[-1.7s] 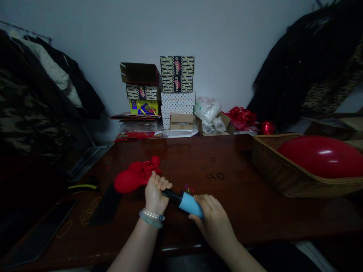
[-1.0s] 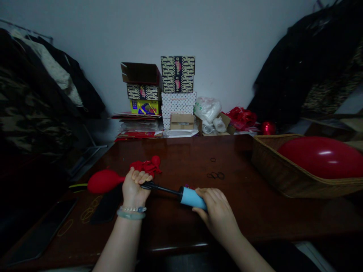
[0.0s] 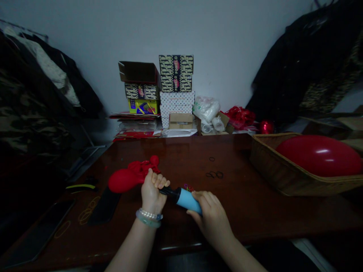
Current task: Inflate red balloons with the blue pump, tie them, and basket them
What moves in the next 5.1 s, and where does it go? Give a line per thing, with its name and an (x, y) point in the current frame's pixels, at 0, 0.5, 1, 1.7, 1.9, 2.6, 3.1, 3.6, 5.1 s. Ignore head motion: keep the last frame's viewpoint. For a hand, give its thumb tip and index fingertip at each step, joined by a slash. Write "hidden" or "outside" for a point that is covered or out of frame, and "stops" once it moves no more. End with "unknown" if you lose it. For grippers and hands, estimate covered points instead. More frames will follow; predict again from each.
red balloon: (123, 181) (102, 183) (108, 184) (118, 182) (104, 183) (121, 183) (111, 181) (96, 185) (88, 186)
left hand: (154, 168)/(153, 183) (135, 168)/(132, 180) (140, 169)/(138, 182) (148, 168)/(146, 183) (137, 167)/(136, 181) (152, 170)/(151, 185) (146, 167)/(145, 183) (133, 169)/(127, 183) (129, 168)/(123, 183)
right hand: (192, 210)/(192, 197) (196, 206)/(194, 193) (196, 206)/(195, 193) (192, 210)/(192, 196) (194, 208)/(194, 193) (193, 210)/(193, 196) (190, 210)/(191, 195) (194, 210)/(194, 195) (196, 206)/(195, 190)

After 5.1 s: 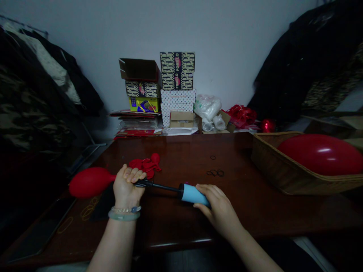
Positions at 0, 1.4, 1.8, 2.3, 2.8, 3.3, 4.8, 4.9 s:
red balloon: (90, 182) (114, 181) (102, 182) (122, 179) (112, 179) (101, 180) (106, 181) (108, 180)
left hand: (130, 165)/(125, 179) (149, 166)/(146, 181) (135, 165)/(134, 180) (154, 166)/(153, 182) (145, 165)/(143, 180) (136, 164)/(132, 179) (138, 165)/(135, 178) (141, 166)/(137, 179)
right hand: (197, 203)/(196, 187) (192, 207)/(191, 189) (196, 205)/(195, 189) (193, 210)/(193, 194) (192, 207)/(192, 190) (197, 206)/(196, 189) stops

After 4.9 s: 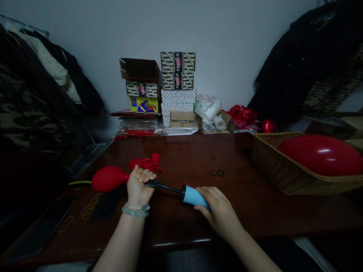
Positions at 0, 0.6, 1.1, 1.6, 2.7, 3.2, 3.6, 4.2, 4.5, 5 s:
red balloon: (108, 179) (124, 176) (103, 181) (120, 178) (105, 181) (117, 179) (127, 177) (111, 179) (115, 180) (128, 180)
left hand: (141, 165)/(138, 178) (158, 167)/(153, 180) (139, 166)/(134, 178) (156, 167)/(150, 181) (140, 167)/(135, 179) (152, 167)/(147, 179) (161, 167)/(157, 181) (146, 166)/(143, 177) (146, 167)/(144, 177) (162, 169)/(158, 181)

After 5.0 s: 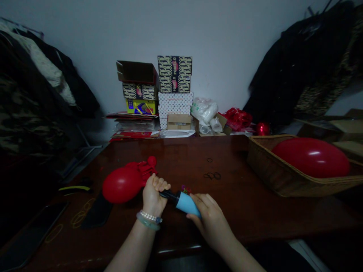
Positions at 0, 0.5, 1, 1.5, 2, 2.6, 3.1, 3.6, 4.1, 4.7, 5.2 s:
red balloon: (121, 185) (105, 186) (111, 187) (118, 186) (104, 189) (121, 187) (106, 189) (108, 190) (119, 187) (104, 191) (111, 189)
blue hand pump with black plunger: (184, 202) (186, 201) (188, 200) (183, 201) (189, 201) (183, 200) (184, 198) (192, 198) (185, 201) stops
left hand: (158, 174)/(153, 186) (142, 173)/(136, 183) (148, 174)/(143, 184) (156, 174)/(151, 186) (141, 173)/(135, 183) (154, 173)/(152, 186) (143, 171)/(141, 184) (140, 173)/(138, 184) (154, 173)/(153, 186) (139, 172)/(137, 183) (149, 173)/(146, 184)
right hand: (191, 214)/(189, 196) (195, 213)/(192, 193) (196, 210)/(192, 192) (190, 214)/(187, 195) (198, 211)/(194, 192) (191, 212)/(189, 194) (193, 209)/(190, 190) (202, 208)/(197, 190) (193, 212)/(190, 193) (198, 210)/(193, 192) (195, 210)/(192, 192)

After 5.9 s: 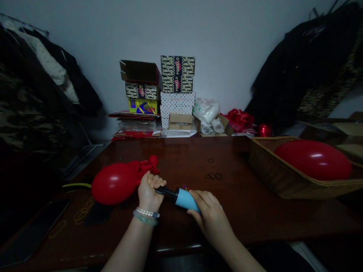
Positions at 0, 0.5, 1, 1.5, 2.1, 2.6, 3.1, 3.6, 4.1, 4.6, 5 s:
red balloon: (115, 184) (102, 188) (119, 185) (98, 188) (116, 181) (113, 183) (103, 186) (121, 187) (98, 189) (112, 185) (118, 186)
left hand: (152, 172)/(148, 183) (143, 172)/(137, 182) (159, 173)/(153, 185) (143, 171)/(137, 182) (153, 169)/(151, 183) (150, 171)/(146, 182) (144, 171)/(138, 182) (161, 174)/(156, 186) (141, 170)/(136, 182) (154, 172)/(149, 184) (158, 173)/(155, 185)

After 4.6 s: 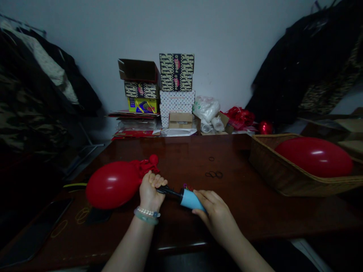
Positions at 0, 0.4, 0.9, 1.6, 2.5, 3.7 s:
red balloon: (112, 184) (118, 185) (100, 187) (116, 185) (108, 186) (97, 190)
left hand: (154, 171)/(150, 183) (159, 172)/(155, 185) (144, 170)/(139, 181) (157, 171)/(153, 183) (149, 170)/(144, 182) (141, 170)/(137, 181)

